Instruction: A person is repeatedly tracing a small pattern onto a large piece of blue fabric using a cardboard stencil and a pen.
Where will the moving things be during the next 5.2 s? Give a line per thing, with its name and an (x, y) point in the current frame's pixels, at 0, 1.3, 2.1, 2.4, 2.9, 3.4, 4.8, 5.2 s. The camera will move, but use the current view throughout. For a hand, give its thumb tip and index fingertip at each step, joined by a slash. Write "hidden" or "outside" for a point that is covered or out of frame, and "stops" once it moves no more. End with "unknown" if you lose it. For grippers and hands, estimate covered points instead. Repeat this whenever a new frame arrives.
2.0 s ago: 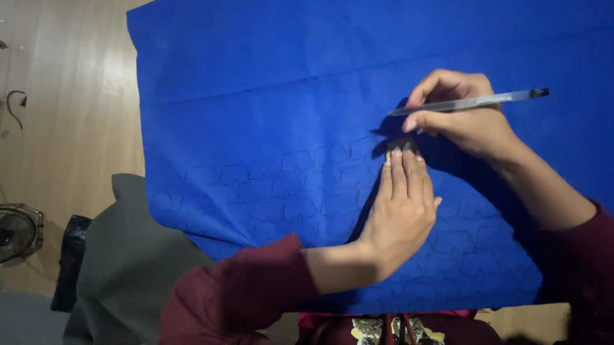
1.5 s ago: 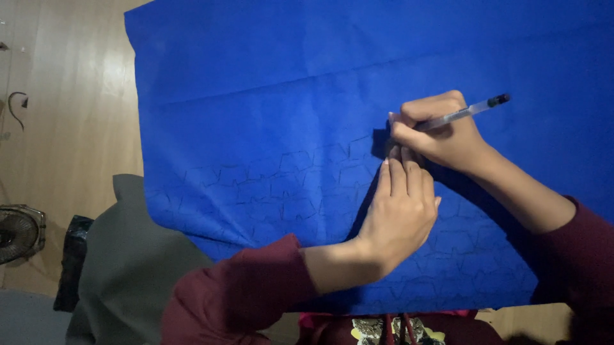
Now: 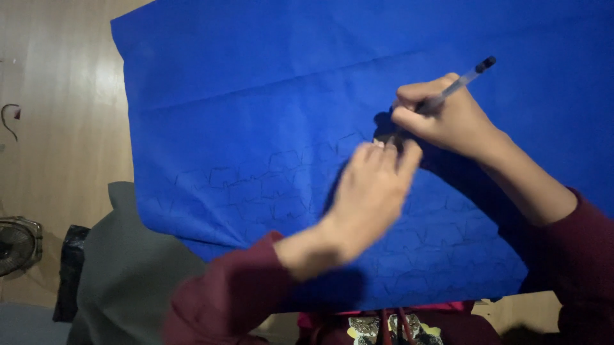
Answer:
clear pen with black end: (443, 97) (447, 100) (447, 117) (446, 124) (447, 126) (446, 133) (446, 123) (444, 134)
left hand: (400, 172)/(409, 144) (381, 133)/(377, 118) (374, 138)/(390, 110) (374, 139)/(389, 112) (377, 136)/(378, 129) (376, 140)/(370, 140) stops
right hand: (387, 114)/(417, 122) (384, 114)/(413, 124) (384, 134)/(424, 142) (384, 139)/(424, 144) (389, 142)/(418, 145) (389, 145)/(412, 151) (392, 133)/(416, 144) (384, 137)/(414, 144)

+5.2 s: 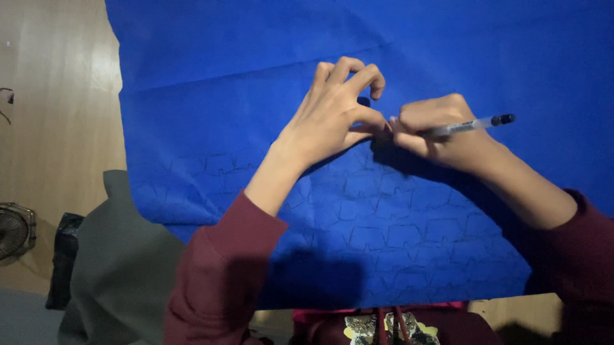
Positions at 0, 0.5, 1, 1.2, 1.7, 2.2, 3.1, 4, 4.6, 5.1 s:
clear pen with black end: (453, 129) (450, 126) (444, 132) (425, 138) (429, 135) (442, 126) (531, 32) (489, 128) (496, 121) (495, 119)
small cardboard stencil: (384, 135) (382, 135) (380, 134) (378, 133) (375, 132) (380, 133) (381, 90) (349, 63) (379, 100) (371, 118)
left hand: (384, 135)/(378, 133) (382, 133)/(377, 131) (384, 134)/(376, 133) (377, 127)/(362, 132) (379, 132)/(367, 134) (385, 135)/(382, 132) (380, 103)/(382, 80) (351, 75)/(349, 52) (374, 105)/(376, 96) (370, 117)/(365, 113)
right hand: (391, 132)/(421, 139) (391, 134)/(416, 139) (387, 137)/(412, 146) (372, 142)/(396, 151) (375, 142)/(400, 151) (382, 141)/(407, 145) outside/(474, 47) (415, 118)/(453, 143) (421, 114)/(461, 137) (419, 114)/(464, 135)

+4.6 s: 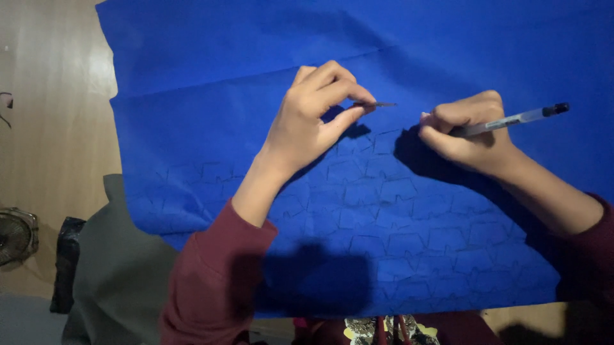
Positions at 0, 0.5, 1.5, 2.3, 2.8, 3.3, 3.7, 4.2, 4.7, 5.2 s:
clear pen with black end: (494, 125) (493, 123) (527, 83) (521, 94) (509, 93) (459, 112) (447, 136) (456, 130) (451, 135) (459, 133)
small cardboard stencil: (376, 104) (368, 122) (417, 165) (415, 166) (424, 160) stops
left hand: (371, 110)/(373, 102) (367, 121)/(362, 117) (427, 162)/(391, 154) (473, 242)/(438, 174) (459, 283)/(452, 228) (348, 200)/(349, 73) (348, 201)/(348, 75) (347, 199)/(362, 102) (345, 202)/(356, 116) (334, 196)/(351, 120)
right hand: (419, 117)/(459, 141) (416, 118)/(462, 139) (453, 65)/(490, 94) (440, 78)/(475, 106) (423, 92)/(459, 103) (382, 132)/(427, 138) (373, 146)/(419, 153) (386, 147)/(419, 153) (378, 149)/(417, 155) (388, 151)/(418, 156)

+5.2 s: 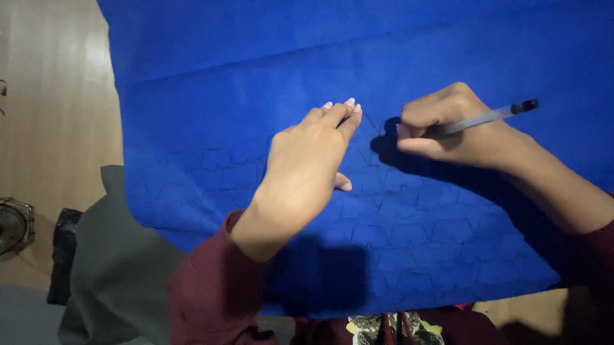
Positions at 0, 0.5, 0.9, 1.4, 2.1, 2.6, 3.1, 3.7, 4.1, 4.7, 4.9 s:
clear pen with black end: (467, 124) (494, 104) (483, 125) (482, 136) (465, 155) (476, 142) (464, 152) (524, 86) (512, 97) (445, 159) (451, 159)
left hand: (337, 188)/(356, 111) (341, 190)/(356, 111) (341, 191)/(356, 112) (340, 193)/(356, 112) (342, 193)/(356, 113) (341, 193)/(355, 113) (340, 193)/(354, 113) (345, 191)/(368, 117) (356, 168)/(366, 122) (351, 148)/(348, 134) (346, 155)/(342, 138)
right hand: (393, 142)/(425, 147) (411, 119)/(458, 126) (401, 140)/(449, 146) (396, 146)/(445, 155) (389, 153)/(430, 163) (396, 149)/(445, 158) (387, 162)/(437, 161) (435, 104)/(460, 115) (419, 115)/(462, 128) (374, 166)/(412, 169) (382, 164)/(421, 169)

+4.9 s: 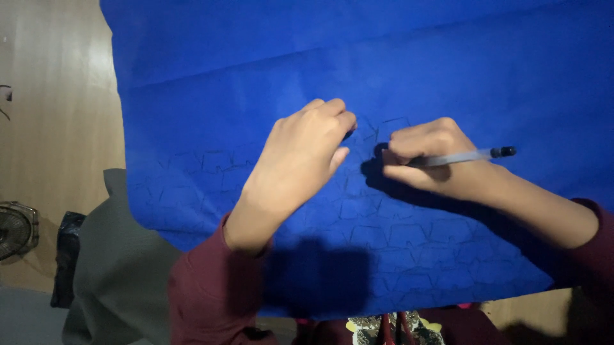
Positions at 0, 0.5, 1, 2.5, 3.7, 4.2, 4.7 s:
clear pen with black end: (449, 158) (531, 74) (516, 88) (514, 122) (482, 131) (484, 125) (488, 111)
left hand: (344, 155)/(341, 138) (425, 180)/(423, 180) (489, 196)/(436, 149) (492, 215)/(442, 165) (498, 213)/(452, 179) (496, 213)/(451, 175) (468, 187)/(446, 160)
right hand: (380, 163)/(419, 168) (449, 64)/(492, 81) (435, 79)/(469, 98) (426, 101)/(450, 123) (404, 138)/(449, 149) (406, 130)/(441, 145) (412, 118)/(452, 134)

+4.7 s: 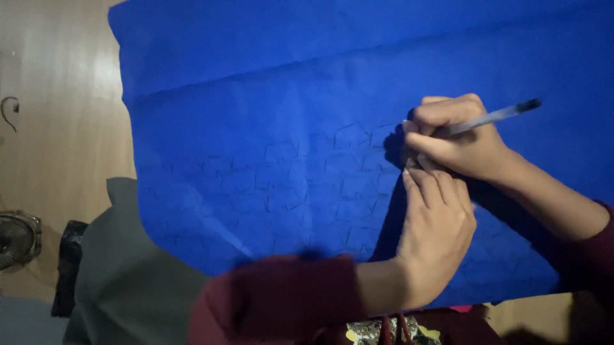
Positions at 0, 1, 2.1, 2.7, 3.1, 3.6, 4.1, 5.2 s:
clear pen with black end: (473, 123) (480, 117) (469, 110) (491, 116) (491, 116) (486, 147) (487, 138) (487, 149)
left hand: (457, 194)/(436, 169) (443, 190)/(429, 168) (396, 155)/(380, 105) (406, 156)/(385, 90) (412, 152)/(410, 144) (409, 152)/(403, 150) (409, 152)/(402, 151) (398, 152)/(423, 94)
right hand: (403, 130)/(440, 144) (417, 133)/(434, 145) (404, 134)/(430, 136) (424, 128)/(452, 139) (423, 134)/(462, 143) (414, 158)/(454, 163) (413, 157)/(443, 164) (413, 146)/(448, 162)

